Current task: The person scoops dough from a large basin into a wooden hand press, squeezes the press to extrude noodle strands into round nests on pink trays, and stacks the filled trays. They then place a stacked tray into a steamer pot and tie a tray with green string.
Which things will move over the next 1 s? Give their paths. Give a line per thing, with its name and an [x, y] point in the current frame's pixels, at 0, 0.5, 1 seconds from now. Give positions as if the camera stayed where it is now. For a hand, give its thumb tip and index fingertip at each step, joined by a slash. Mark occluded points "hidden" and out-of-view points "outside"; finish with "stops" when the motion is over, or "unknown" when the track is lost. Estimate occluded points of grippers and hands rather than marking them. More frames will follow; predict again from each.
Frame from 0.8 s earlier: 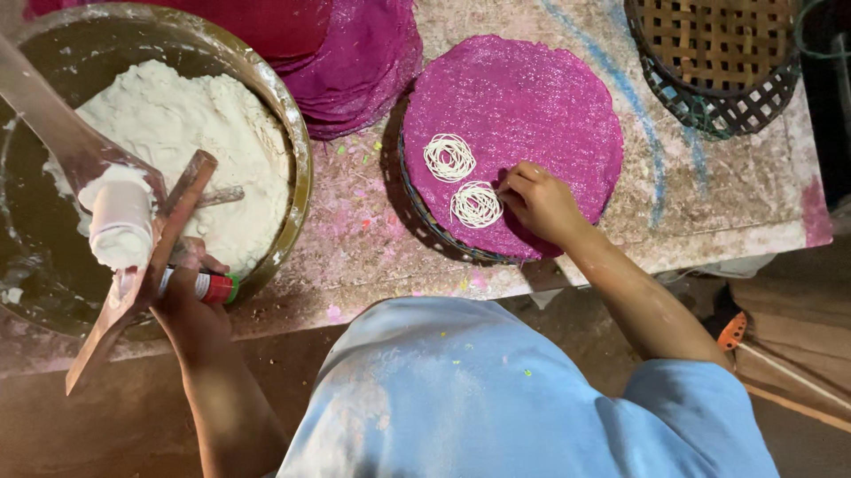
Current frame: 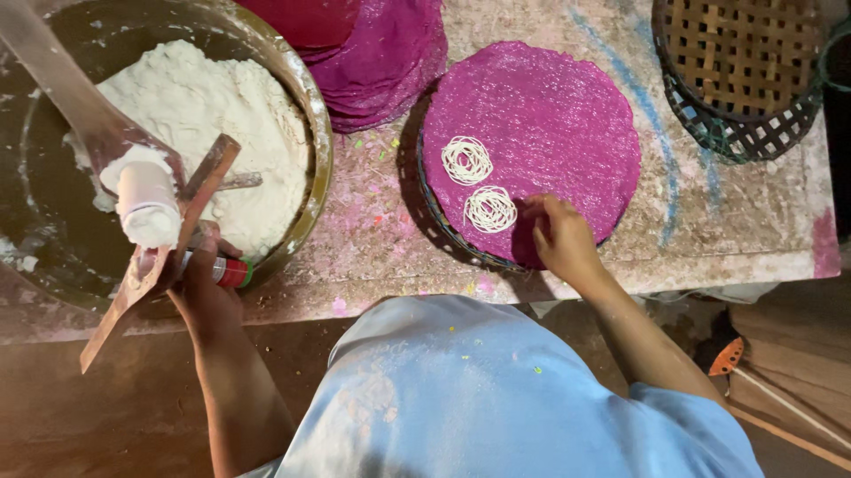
right hand: [538, 222]/[528, 200] [540, 222]/[533, 184] [539, 225]/[538, 185]

